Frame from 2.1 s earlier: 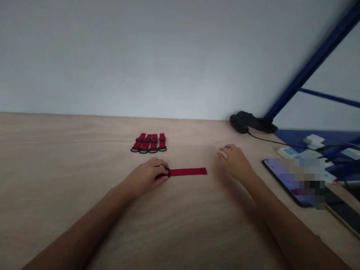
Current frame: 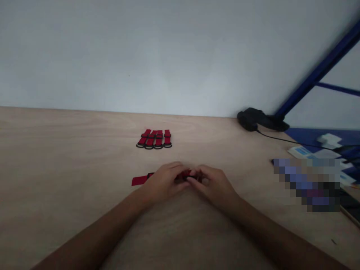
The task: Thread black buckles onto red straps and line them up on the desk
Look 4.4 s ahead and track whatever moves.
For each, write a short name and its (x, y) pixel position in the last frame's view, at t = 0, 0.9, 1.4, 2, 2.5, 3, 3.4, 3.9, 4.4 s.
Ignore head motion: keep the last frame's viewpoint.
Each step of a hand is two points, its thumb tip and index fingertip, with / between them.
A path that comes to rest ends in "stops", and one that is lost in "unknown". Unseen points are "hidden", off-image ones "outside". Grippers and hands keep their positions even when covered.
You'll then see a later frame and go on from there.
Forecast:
red strap with black slider: (160, 178) (173, 176) (175, 174) (173, 174) (176, 177) (175, 174) (174, 176) (178, 176) (178, 177)
black D-ring buckle: (191, 173) (186, 171) (184, 171) (185, 172) (181, 167) (183, 170) (182, 170) (185, 174) (188, 177)
left hand: (190, 182)/(193, 175) (186, 176)/(193, 168) (183, 178)/(187, 167) (185, 177)/(191, 167) (181, 174)/(184, 162) (183, 176)/(186, 165) (183, 178)/(185, 165) (187, 181)/(191, 169) (189, 184)/(195, 172)
right hand: (191, 177)/(190, 178) (190, 173)/(187, 171) (196, 178)/(196, 176) (189, 178)/(186, 178) (187, 188)/(186, 182) (188, 181)/(186, 176) (191, 187)/(184, 180) (192, 174)/(194, 179) (192, 174)/(192, 181)

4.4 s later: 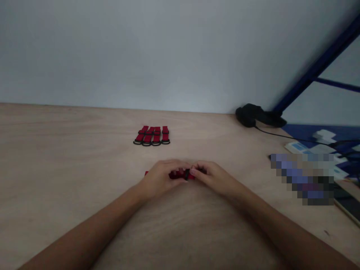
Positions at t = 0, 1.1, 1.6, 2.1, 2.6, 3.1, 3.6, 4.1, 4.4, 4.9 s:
red strap with black slider: (177, 174) (179, 173) (185, 173) (181, 176) (181, 177) (181, 177) (179, 179) (178, 180) (179, 178) (179, 176)
black D-ring buckle: (187, 174) (191, 168) (201, 174) (202, 174) (203, 175) (202, 175) (202, 178) (201, 176) (201, 174) (187, 168)
left hand: (188, 181)/(194, 169) (184, 174)/(189, 174) (180, 175)/(184, 176) (179, 182)/(184, 177) (180, 182)/(185, 176) (177, 180)/(180, 177) (180, 184)/(182, 181) (183, 187)/(184, 185) (183, 184)/(183, 180) (182, 179)/(180, 181)
right hand: (191, 171)/(191, 177) (188, 176)/(186, 166) (189, 176)/(184, 169) (190, 178)/(184, 177) (189, 177)/(184, 174) (189, 176)/(184, 175) (186, 181)/(183, 182) (186, 184)/(184, 187) (188, 180)/(186, 177) (188, 176)/(188, 180)

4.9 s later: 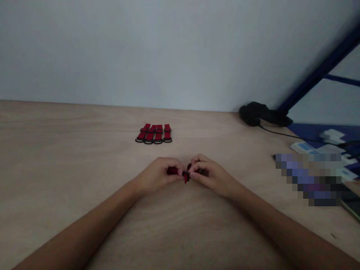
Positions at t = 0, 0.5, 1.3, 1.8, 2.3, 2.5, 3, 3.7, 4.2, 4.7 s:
black D-ring buckle: (190, 167) (199, 175) (193, 168) (190, 163) (190, 161) (187, 160) (181, 159) hidden hidden hidden
left hand: (184, 177)/(182, 180) (187, 176)/(186, 180) (186, 176)/(189, 174) (184, 175)/(185, 175) (185, 174)/(191, 176) (184, 174)/(187, 172) (187, 173)/(189, 169) (188, 176)/(194, 163) (190, 177)/(192, 166) (188, 180)/(193, 171)
right hand: (190, 174)/(190, 178) (186, 180)/(185, 171) (191, 173)/(191, 175) (194, 176)/(195, 176) (194, 174)/(195, 175) (192, 171)/(188, 171) (192, 171)/(189, 171) (192, 167)/(191, 166) (192, 167)/(193, 170) (191, 169)/(192, 174)

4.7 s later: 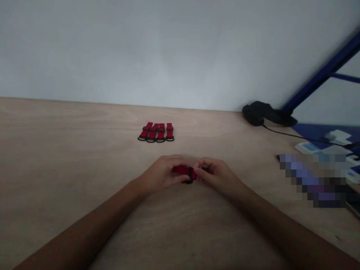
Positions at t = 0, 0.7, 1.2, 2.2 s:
red strap with black slider: (185, 172) (185, 170) (183, 173) (187, 164)
left hand: (191, 178)/(196, 170) (191, 177)/(200, 169) (190, 179)/(200, 172) (189, 165)/(187, 168)

